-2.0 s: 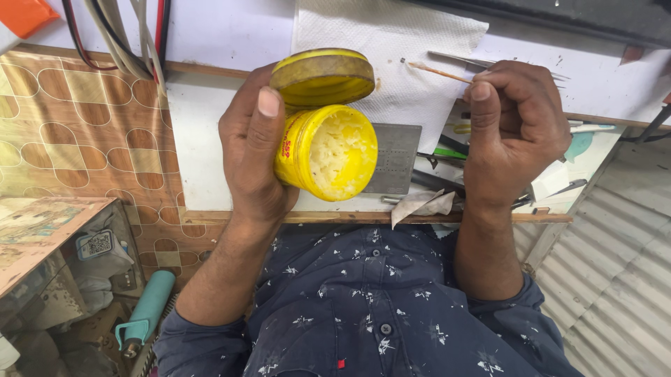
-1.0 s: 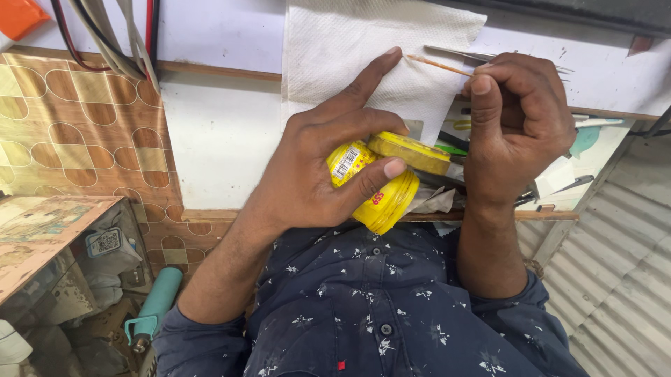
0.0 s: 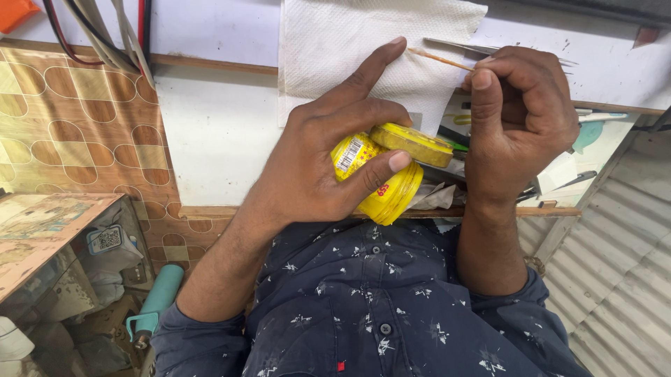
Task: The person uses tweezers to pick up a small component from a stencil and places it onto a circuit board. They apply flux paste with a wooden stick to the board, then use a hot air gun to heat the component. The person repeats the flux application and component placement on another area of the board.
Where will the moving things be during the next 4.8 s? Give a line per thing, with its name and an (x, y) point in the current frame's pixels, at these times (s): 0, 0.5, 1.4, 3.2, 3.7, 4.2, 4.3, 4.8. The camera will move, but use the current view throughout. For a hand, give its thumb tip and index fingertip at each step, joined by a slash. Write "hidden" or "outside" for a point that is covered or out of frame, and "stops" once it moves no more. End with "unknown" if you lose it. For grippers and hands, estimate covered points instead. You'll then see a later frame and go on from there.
yellow flux jar: (379, 180) (379, 179) (349, 169) hidden hidden hidden hidden hidden
yellow jar lid: (413, 145) (413, 143) (372, 97) hidden hidden hidden hidden hidden
thin wooden stick: (447, 61) (463, 59) (363, 182) hidden hidden hidden hidden hidden
metal tweezers: (488, 49) (488, 49) (488, 49) (488, 49) (483, 45) (571, 12) (548, 16) (536, 12)
left hand: (406, 163)/(402, 132) (406, 160)/(400, 129) (317, 98)/(363, 81) unknown
right hand: (479, 67)/(485, 66) (505, 75)/(501, 74) (406, 235)/(412, 157) (572, 120)/(582, 99) (495, 72)/(522, 49) (562, 41)/outside (530, 40)/(572, 2) (500, 37)/(551, 8)

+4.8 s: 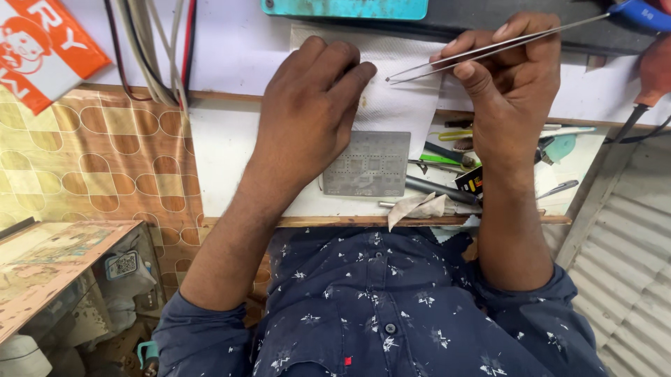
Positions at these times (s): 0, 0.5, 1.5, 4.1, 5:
metal tweezers: (498, 47) (493, 48) (495, 54) (494, 70) (494, 75)
right hand: (462, 68)/(501, 45) (457, 66)/(496, 46) (457, 66)/(497, 52) (458, 77)/(496, 62) (457, 81)/(498, 72)

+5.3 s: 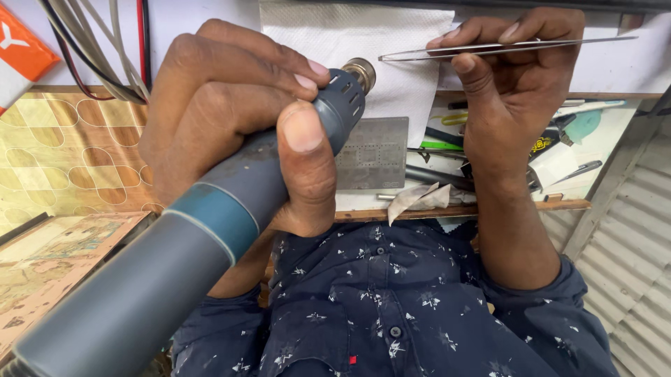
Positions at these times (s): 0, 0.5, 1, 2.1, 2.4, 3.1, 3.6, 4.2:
hot air gun: (215, 220) (212, 216) (203, 208) (203, 207) (210, 208) (210, 214) (216, 218) (216, 224)
left hand: (321, 100)/(294, 117) (325, 96)/(297, 111) (317, 84)/(296, 100) (323, 78)/(301, 91) (324, 112)/(301, 122) (324, 104)/(296, 112) (335, 110)/(308, 116) (338, 112)/(312, 116)
right hand: (460, 58)/(509, 44) (460, 59)/(508, 44) (459, 61)/(509, 48) (455, 57)/(502, 47) (454, 56)/(503, 46) (454, 53)/(502, 43) (457, 52)/(507, 36) (460, 52)/(506, 25)

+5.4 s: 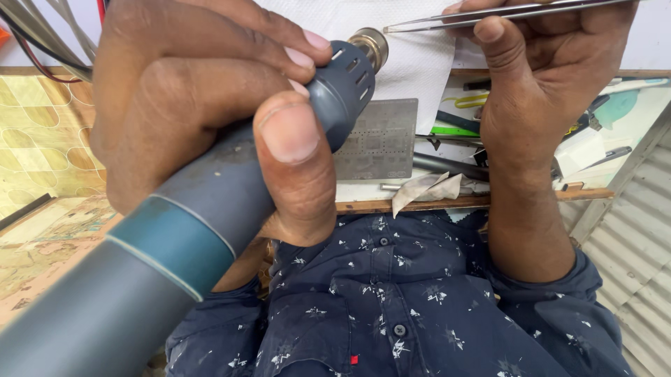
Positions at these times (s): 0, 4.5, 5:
metal tweezers: (524, 12) (535, 1) (553, 4)
right hand: (484, 32)/outside (489, 9)/outside (501, 18)/outside

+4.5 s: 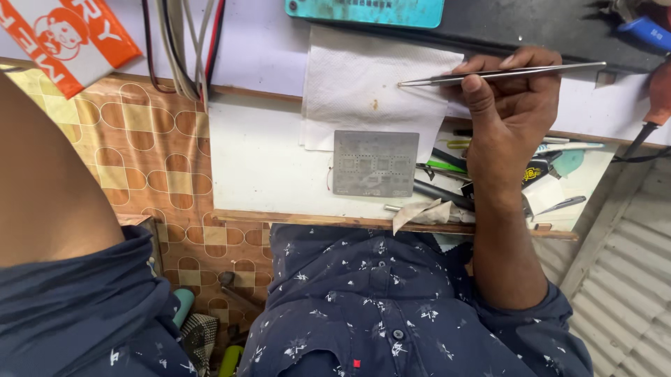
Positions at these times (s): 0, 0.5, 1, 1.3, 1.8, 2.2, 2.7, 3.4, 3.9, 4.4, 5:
metal tweezers: (501, 74) (512, 78) (501, 92) (494, 94) (494, 94) (496, 98) (500, 121) (500, 128) (501, 131) (499, 115) (494, 100)
tiny chip component: (399, 85) (406, 85) (405, 89) (404, 94) (405, 97) (406, 91) (414, 86) (422, 84) (423, 85) (424, 92) (418, 92)
right hand: (471, 76)/(508, 66) (480, 82)/(517, 72) (481, 97)/(520, 88) (482, 101)/(513, 88) (487, 103)/(501, 95) (488, 111)/(509, 97) (490, 126)/(524, 113) (490, 135)/(534, 127) (493, 142)/(524, 125) (510, 132)/(516, 109) (506, 113)/(507, 98)

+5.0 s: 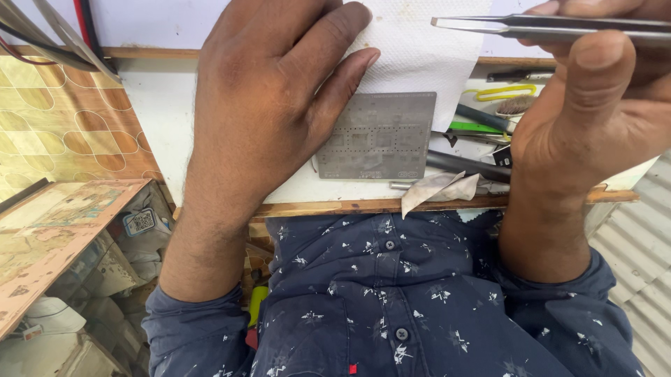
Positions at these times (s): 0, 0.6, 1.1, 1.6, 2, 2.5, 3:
metal tweezers: (566, 27) (568, 18) hidden hidden hidden outside hidden
crumpled tissue: (439, 190) (439, 190) (439, 190) (439, 190) (439, 190) (439, 190) (611, 203)
light blue cloth: (470, 215) (470, 215) (470, 215) (470, 215) (508, 221) (490, 275) (581, 260)
left hand: (352, 68)/(350, 30) (347, 73)/(345, 42) (377, 206)/(364, 138) (475, 230)/(473, 214) (461, 227)/(462, 216) (449, 278)/(478, 263) (549, 256)/(603, 232)
right hand: (590, 52)/(591, 21) (595, 41)/(589, 17) outside outside outside outside outside

